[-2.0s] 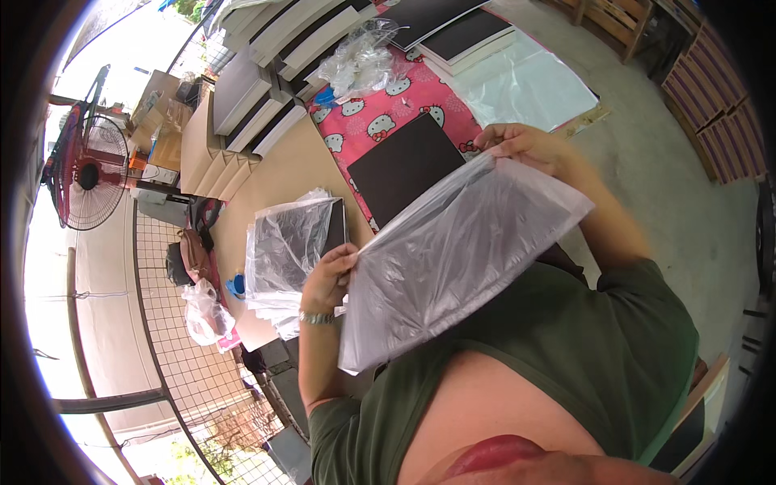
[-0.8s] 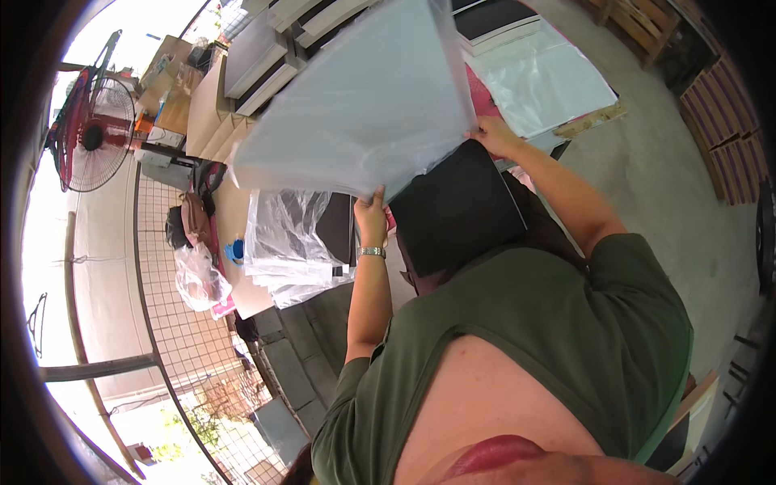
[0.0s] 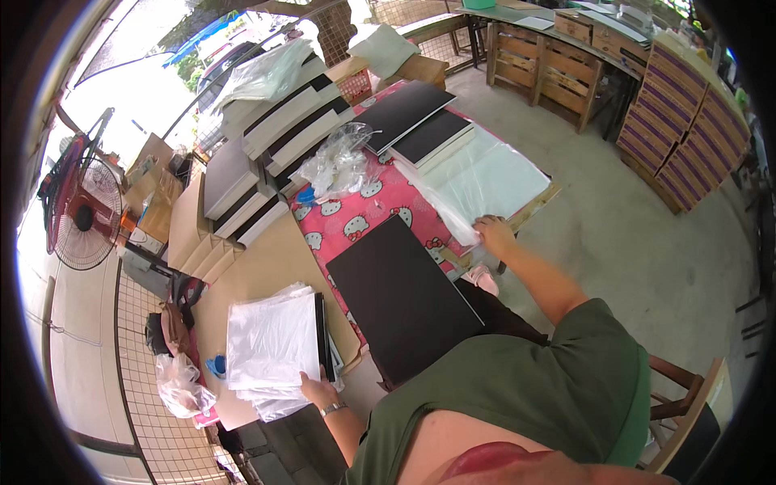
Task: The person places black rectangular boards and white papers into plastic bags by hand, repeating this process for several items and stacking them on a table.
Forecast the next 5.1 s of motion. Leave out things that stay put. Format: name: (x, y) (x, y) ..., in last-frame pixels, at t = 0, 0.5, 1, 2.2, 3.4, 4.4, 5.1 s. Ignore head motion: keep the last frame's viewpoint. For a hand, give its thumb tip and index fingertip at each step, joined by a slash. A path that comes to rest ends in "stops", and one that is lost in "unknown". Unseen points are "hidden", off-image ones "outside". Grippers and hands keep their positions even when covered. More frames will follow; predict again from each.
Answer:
clear plastic bag: (473, 194) (471, 187) (477, 189) (468, 308) (423, 335) (398, 329) (356, 314)
left hand: (300, 371)/(305, 370) (307, 376)/(301, 381) (320, 362)/(298, 361) (406, 319)/(406, 318) (364, 320)/(364, 319) (340, 349)/(346, 334) (289, 328)/(301, 316)
right hand: (478, 235)/(477, 227) (466, 209)/(473, 206) (440, 222)/(454, 213) (395, 307)/(401, 299) (375, 312)/(370, 297) (411, 261)/(409, 256) (404, 266)/(404, 272)

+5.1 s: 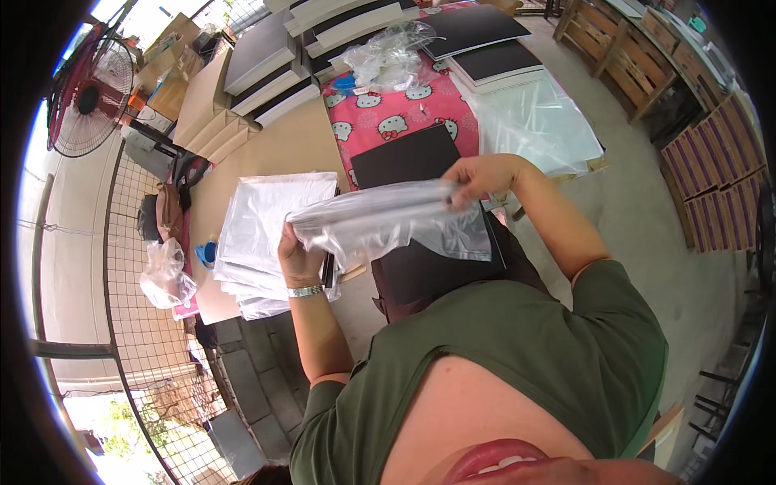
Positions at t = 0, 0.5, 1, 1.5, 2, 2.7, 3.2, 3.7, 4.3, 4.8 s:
black rectangular board: (424, 200) (424, 200) (440, 219) (576, 197) (511, 339) (447, 299) (473, 305) (363, 204) (276, 221) (275, 229)
clear plastic bag: (388, 221) (404, 148) (392, 143) (366, 136) (463, 329) (428, 302) (452, 307) (359, 200) (275, 221) (273, 229)
left hand: (299, 222)/(314, 210) (346, 160)/(351, 159) (345, 157)/(351, 165) (248, 172)/(249, 163) (327, 337)/(327, 347) (380, 272)/(387, 268) (381, 307)/(380, 286) (383, 261)/(378, 253) (286, 259)/(286, 260) (353, 224)/(350, 217)
right hand: (448, 181)/(444, 188) (451, 116)/(449, 110) (435, 128)/(440, 127) (459, 87)/(446, 85) (579, 289)/(546, 275) (502, 234)/(488, 225) (528, 272)/(500, 244) (462, 218)/(462, 207) (506, 169)/(510, 155) (512, 165)/(516, 159)

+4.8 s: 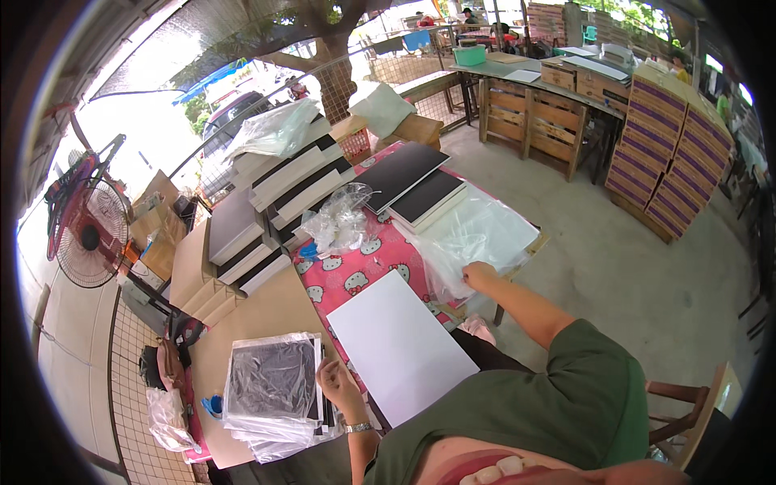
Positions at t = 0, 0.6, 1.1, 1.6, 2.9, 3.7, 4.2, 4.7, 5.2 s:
white paper sheet: (398, 346) (398, 346) (398, 346) (398, 346) (398, 346) (406, 347) (390, 347) (389, 342) (361, 340)
clear plastic bag: (463, 242) (457, 253) (453, 285) (417, 331) (388, 345) (364, 292) (334, 288) (325, 322) (352, 328)
crumpled clear plastic bag: hidden hidden (522, 293) (564, 376) stops
left hand: (339, 369)/(335, 363) (387, 350)/(390, 347) (427, 334)/(411, 317) (368, 320)/(358, 322) (361, 388)/(369, 381) (325, 314)/(330, 313) (290, 310)/(296, 316) (175, 366)/(180, 362) (327, 398)/(334, 399)
right hand: (466, 280)/(469, 273) (455, 269)/(460, 264) (409, 321)/(411, 312) (380, 288)/(385, 288) (406, 282)/(396, 281) (400, 260)/(393, 256) (375, 248)/(377, 247) (434, 287)/(426, 290) (447, 325)/(439, 327)

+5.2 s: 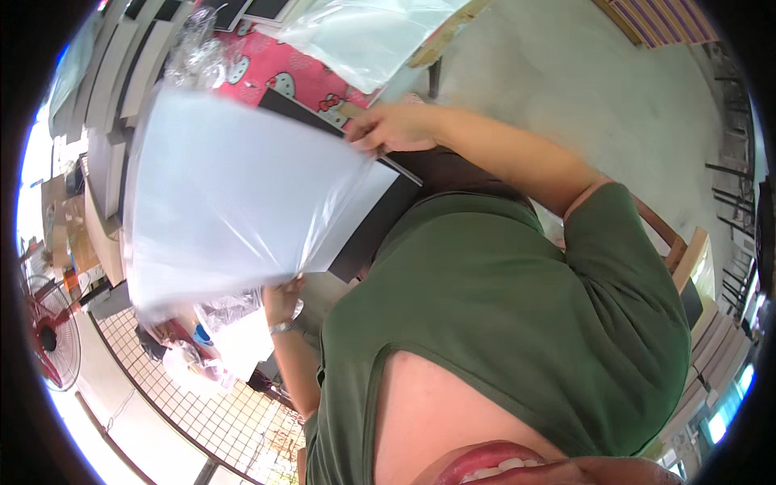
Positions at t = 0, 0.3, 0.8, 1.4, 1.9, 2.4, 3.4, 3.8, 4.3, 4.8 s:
white paper sheet: (261, 206) (321, 181) (321, 191) (325, 197) stops
clear plastic bag: (242, 200) (309, 175) (311, 184) (315, 190) stops
crumpled clear plastic bag: (533, 188) (533, 188) (533, 188) (533, 188) (482, 132) (501, 79) (600, 174) (610, 229) (638, 257) (683, 315)
left hand: (272, 271)/(279, 266) (306, 260)/(319, 260) (310, 261)/(317, 266) (290, 261)/(275, 261) (309, 223)/(280, 209) (268, 251)/(258, 241) (335, 185)/(331, 170) (350, 150)/(356, 136) (451, 87)/(456, 85) (292, 120)/(311, 108)
right hand: (356, 146)/(348, 148) (380, 167)/(384, 159) (378, 198)/(376, 176) (569, 117)/(574, 103) (498, 121)/(497, 102) (528, 82)/(530, 78) (601, 173)/(601, 171) (610, 219)/(610, 214) (635, 251)/(636, 245) (669, 272)/(675, 278)

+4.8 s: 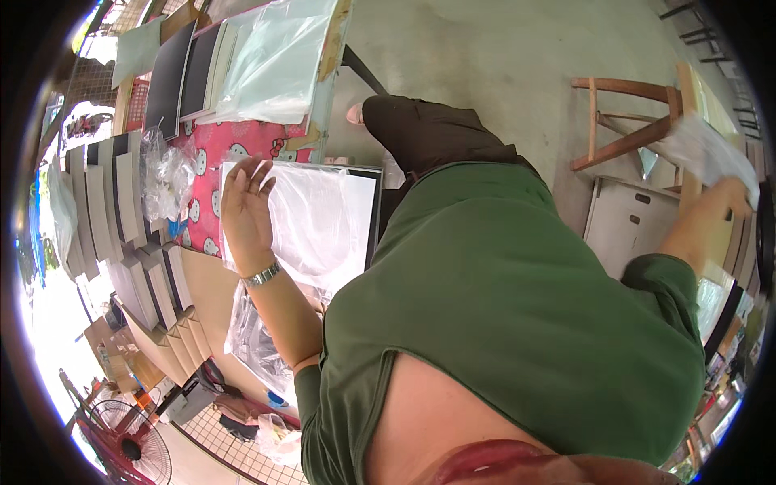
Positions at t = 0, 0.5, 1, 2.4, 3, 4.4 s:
crumpled clear plastic bag: (713, 155) (705, 280) (705, 238) stops
left hand: (235, 175)/(247, 158) (229, 200)/(238, 184) (235, 231)/(243, 215) (232, 268)/(234, 253) (240, 230)/(246, 213) (248, 256)/(252, 240)
right hand: (679, 126)/(688, 129) (640, 180)/(655, 183) (628, 114)/(650, 110) (606, 82)/(617, 76) (627, 99)/(639, 92) (567, 66)/(573, 55)

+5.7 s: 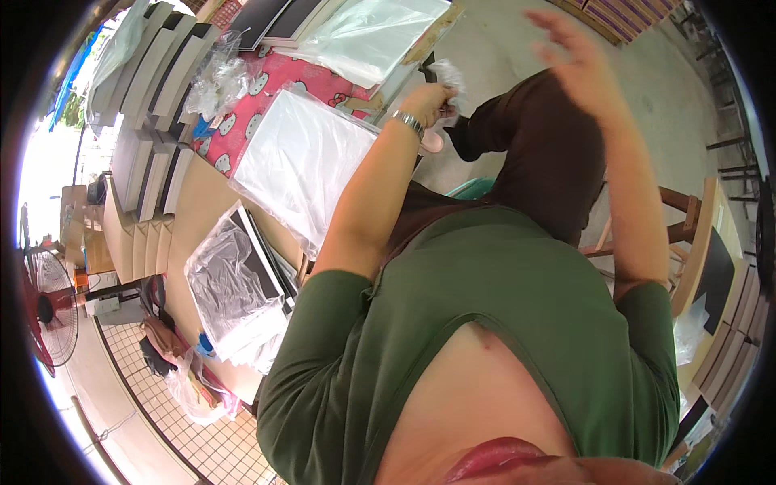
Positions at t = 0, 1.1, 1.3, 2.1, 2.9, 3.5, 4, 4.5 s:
white paper sheet: (306, 167) (306, 167) (306, 167) (341, 165) (334, 167) (343, 187) (219, 287) (249, 295)
clear plastic bag: (301, 164) (301, 164) (301, 164) (317, 157) (299, 157) (332, 192) (214, 291) (241, 296)
crumpled clear plastic bag: (446, 87) (286, 219) (296, 222) (291, 310) (313, 277) (316, 290) (257, 290) (257, 290)
left hand: (440, 89)/(443, 94) (254, 236)/(248, 226) (258, 248)/(258, 246) (261, 338)/(261, 332) (329, 229)/(318, 224) (355, 297)/(342, 296) (264, 320)/(266, 324) (303, 308)/(299, 310)
right hand: (535, 45)/(526, 15) (252, 189)/(262, 184) (260, 193)/(269, 188) (361, 122)/(376, 111) (362, 135)/(365, 125) (442, 164)/(443, 161) (224, 215)/(222, 205) (246, 233)/(237, 229)

